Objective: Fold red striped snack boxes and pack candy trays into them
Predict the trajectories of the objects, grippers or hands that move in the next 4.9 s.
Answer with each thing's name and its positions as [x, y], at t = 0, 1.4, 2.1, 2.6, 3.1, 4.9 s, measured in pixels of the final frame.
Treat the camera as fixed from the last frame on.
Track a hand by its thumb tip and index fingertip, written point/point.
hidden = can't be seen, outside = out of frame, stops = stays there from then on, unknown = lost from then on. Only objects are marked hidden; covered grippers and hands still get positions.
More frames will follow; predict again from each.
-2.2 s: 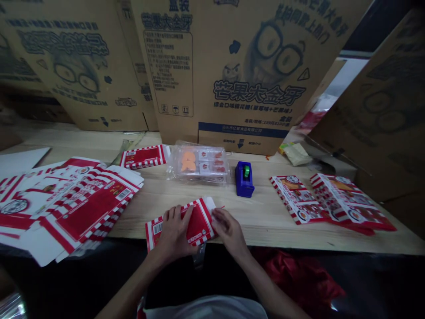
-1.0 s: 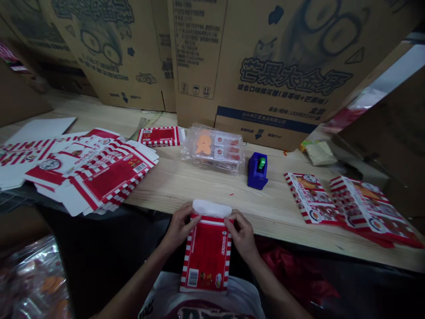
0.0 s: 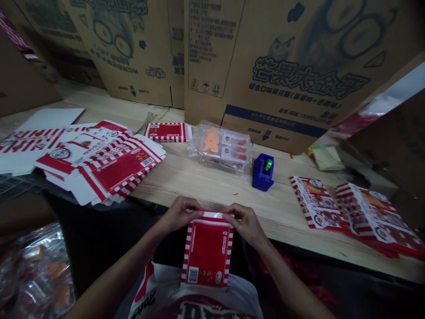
left hand: [203, 214]/[204, 216] [209, 212]/[207, 217] [209, 211]/[207, 216] [214, 213]/[211, 216] [217, 213]/[214, 217] [200, 199]/[197, 201]
right hand: [223, 216]/[224, 218] [268, 174]/[267, 177] [267, 189]/[263, 193] [234, 207]/[236, 212] [224, 218]/[227, 220] unknown

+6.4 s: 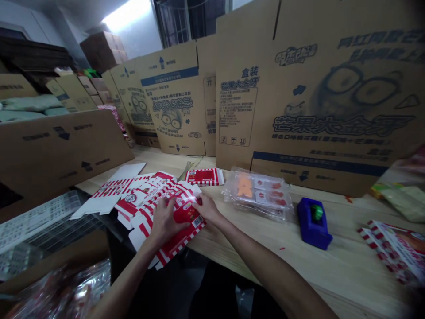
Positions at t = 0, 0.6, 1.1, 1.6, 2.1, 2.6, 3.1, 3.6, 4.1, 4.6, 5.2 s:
red striped snack box: [174, 223] [204, 228] [241, 241] [253, 271] [265, 260] [260, 305] [265, 314] outside outside outside outside
left hand: [186, 220]/[176, 197] [209, 251]/[206, 208] [238, 270]/[215, 219] [239, 252]/[237, 258] [249, 276]/[249, 286] [245, 255]/[245, 248] [244, 253]/[246, 255] [248, 256]/[246, 252] [248, 266]/[250, 266] [250, 261]/[247, 268] [246, 264]/[248, 267]
right hand: [192, 205]/[195, 203] [213, 211]/[213, 211] [244, 276]/[243, 235] [264, 257]/[259, 254] [277, 242]/[273, 237] [278, 272]/[281, 254] [284, 266]/[279, 266] [281, 269]/[283, 270] [280, 278]/[277, 277] [282, 272]/[282, 277] [296, 264]/[294, 255]

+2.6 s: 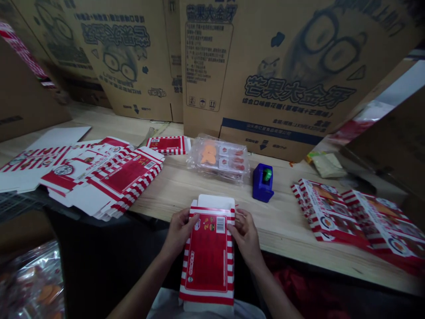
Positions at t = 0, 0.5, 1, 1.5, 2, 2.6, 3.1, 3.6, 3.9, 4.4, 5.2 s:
red striped snack box: [209, 253] [213, 257] [213, 262] [212, 266] [213, 265] [212, 267] [215, 263] [212, 247] [189, 251] [188, 261] [193, 232]
left hand: [201, 216]/[204, 210] [202, 214]/[205, 215] [205, 216]/[205, 212] [205, 224]/[207, 223] [206, 220]/[204, 226] [203, 223]/[205, 224] [207, 224]/[207, 223] [208, 205]/[207, 202] [217, 212]/[216, 213] [222, 223]/[220, 223] [174, 212]/[168, 199]
right hand: [229, 224]/[234, 210] [235, 219]/[231, 220] [232, 222]/[234, 222] [231, 228]/[229, 228] [232, 224]/[232, 227] [244, 216]/[244, 209] unknown

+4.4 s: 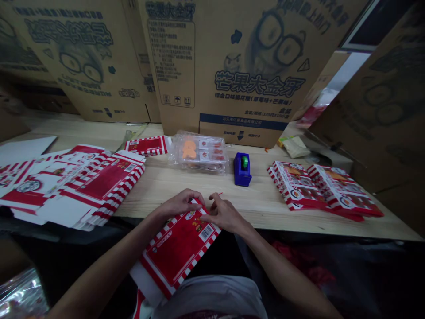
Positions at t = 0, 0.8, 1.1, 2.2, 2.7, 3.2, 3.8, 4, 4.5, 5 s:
red striped snack box: [178, 248] [182, 223] [186, 227] [188, 203] [184, 204] [185, 206] [183, 205] [185, 195] [205, 242] [207, 253]
clear wrapped candy tray: [201, 151] [196, 149] [197, 151] [253, 220] [240, 218] [232, 213] [211, 205] [210, 204] [207, 202] [207, 213]
left hand: [206, 208]/[205, 209] [161, 208]/[153, 198] [172, 251]/[191, 207] [184, 223]/[193, 188] [186, 222]/[193, 188] [186, 231]/[195, 192] [185, 228]/[194, 191] [191, 213]/[186, 180] [197, 222]/[186, 198] [200, 228]/[194, 222]
right hand: [202, 218]/[209, 212] [198, 145]/[196, 145] [191, 136]/[189, 138] [253, 189]/[254, 192] [222, 205]/[216, 191] [250, 203]/[250, 195] [209, 208]/[211, 195] [215, 206]/[222, 201] [222, 214]/[226, 202] [219, 218]/[222, 221]

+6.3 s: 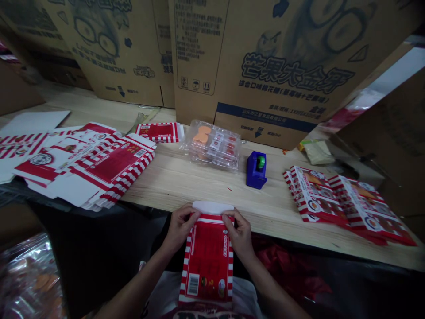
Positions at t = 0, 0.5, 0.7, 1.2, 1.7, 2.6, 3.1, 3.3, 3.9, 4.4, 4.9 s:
left hand: [199, 213]/[200, 220] [199, 213]/[198, 200] [199, 214]/[203, 208] [200, 214]/[199, 220] [200, 214]/[197, 216] [203, 220]/[206, 216] [207, 219]/[209, 217] [206, 219]/[207, 217] [208, 215]/[205, 220] [205, 214]/[203, 218] [210, 216]/[207, 217]

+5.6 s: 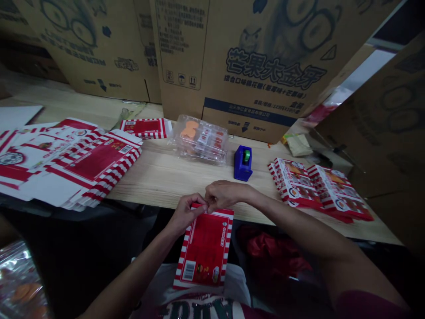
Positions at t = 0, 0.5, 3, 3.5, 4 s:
red striped snack box: [205, 247] [204, 250] [289, 171] stops
left hand: [209, 207]/[207, 209] [206, 211]/[204, 210] [120, 172]/[99, 144] unknown

